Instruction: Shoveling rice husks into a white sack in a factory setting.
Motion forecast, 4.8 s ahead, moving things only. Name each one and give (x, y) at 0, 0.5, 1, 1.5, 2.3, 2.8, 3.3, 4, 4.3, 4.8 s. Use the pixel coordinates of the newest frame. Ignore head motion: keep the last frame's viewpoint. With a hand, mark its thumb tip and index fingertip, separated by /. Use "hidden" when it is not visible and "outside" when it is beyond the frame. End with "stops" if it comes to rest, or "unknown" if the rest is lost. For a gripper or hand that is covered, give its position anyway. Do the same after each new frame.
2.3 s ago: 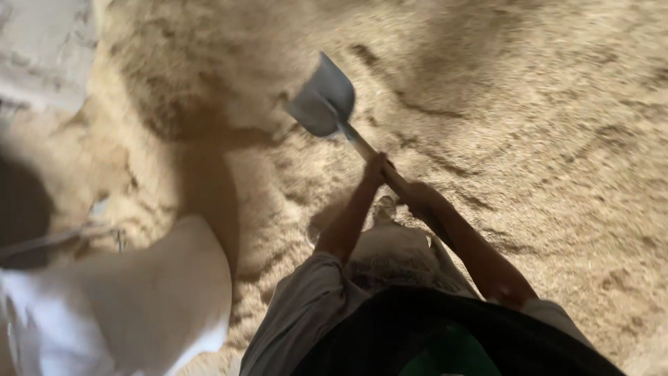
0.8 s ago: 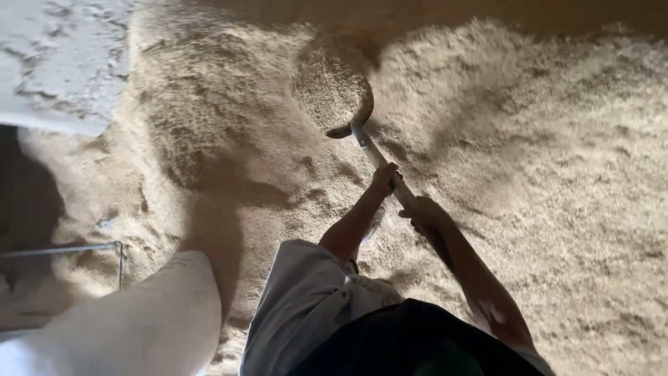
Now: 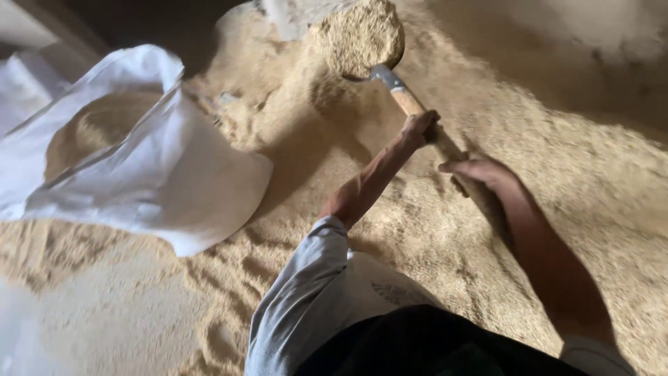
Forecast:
metal shovel with wooden handle: (440, 140) (329, 90) (284, 107) (358, 121) (477, 357) (497, 272) (485, 204) (494, 124) (456, 89) (357, 54)
left hand: (439, 113)/(437, 117) (315, 56)/(322, 64) (252, 82)/(259, 88) (338, 78)/(340, 83) (496, 353)/(494, 360) (511, 256)/(512, 260) (488, 180)/(487, 182) (478, 101)/(475, 104) (443, 63)/(437, 67) (330, 24)/(330, 29)
right hand: (441, 167)/(452, 156) (339, 123)/(347, 119) (303, 134)/(309, 105) (356, 151)/(371, 136) (450, 364)/outside (483, 283)/(493, 297) (480, 214)/(478, 216) (501, 135)/(502, 142) (469, 103)/(473, 107) (364, 75)/(372, 72)

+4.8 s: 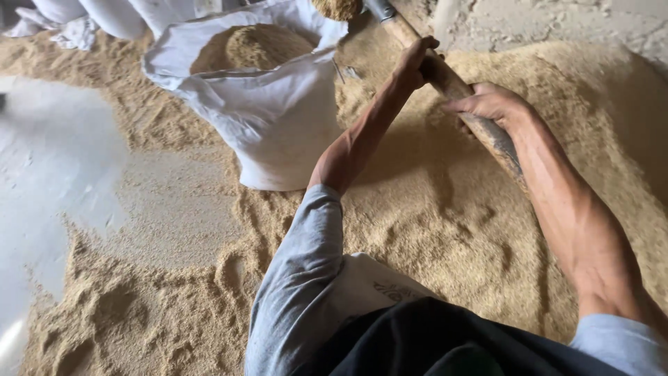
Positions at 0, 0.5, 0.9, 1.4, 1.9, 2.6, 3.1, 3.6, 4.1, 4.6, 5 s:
metal shovel with wooden handle: (449, 84) (426, 61) (494, 111) (473, 342) outside (542, 284) (554, 249) (580, 196) (530, 111) (458, 72) (525, 92)
left hand: (436, 40)/(435, 46) (401, 23)/(402, 29) (486, 61)/(487, 65) (501, 326)/(497, 326) outside (557, 269)/(554, 271) (568, 235)/(565, 236) (584, 167)/(578, 169) (522, 75)/(517, 82) (431, 37)/(436, 41) (499, 49)/(505, 53)
right hand: (443, 110)/(456, 110) (434, 95)/(453, 68) (483, 142)/(496, 131) (462, 349)/(464, 366) outside (544, 280)/(543, 292) (558, 257)/(560, 259) (596, 211)/(591, 217) (535, 127)/(534, 124) (474, 95)/(486, 70) (530, 120)/(552, 92)

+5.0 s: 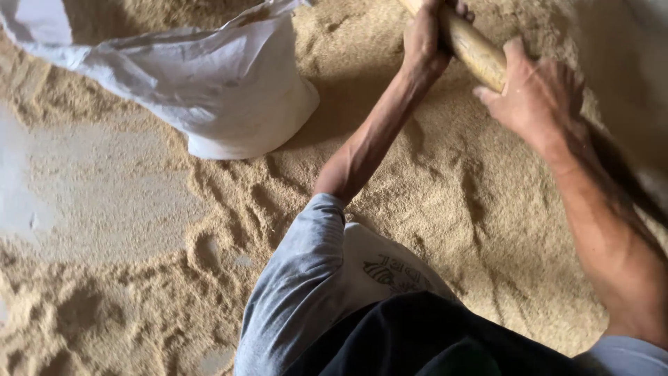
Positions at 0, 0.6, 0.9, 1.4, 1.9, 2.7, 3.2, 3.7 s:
metal shovel with wooden handle: (475, 52) (456, 276) (457, 319) (542, 353) outside outside outside hidden
left hand: outside (471, 258)/(468, 261) (475, 312)/(469, 311) (548, 347)/(538, 343) outside outside (556, 317)/(552, 318) (392, 246)/(390, 254)
right hand: (481, 95)/(508, 57) (454, 290)/(458, 298) (455, 331)/(460, 343) (539, 365)/(555, 366) outside outside (539, 335)/(548, 331) (410, 276)/(410, 267)

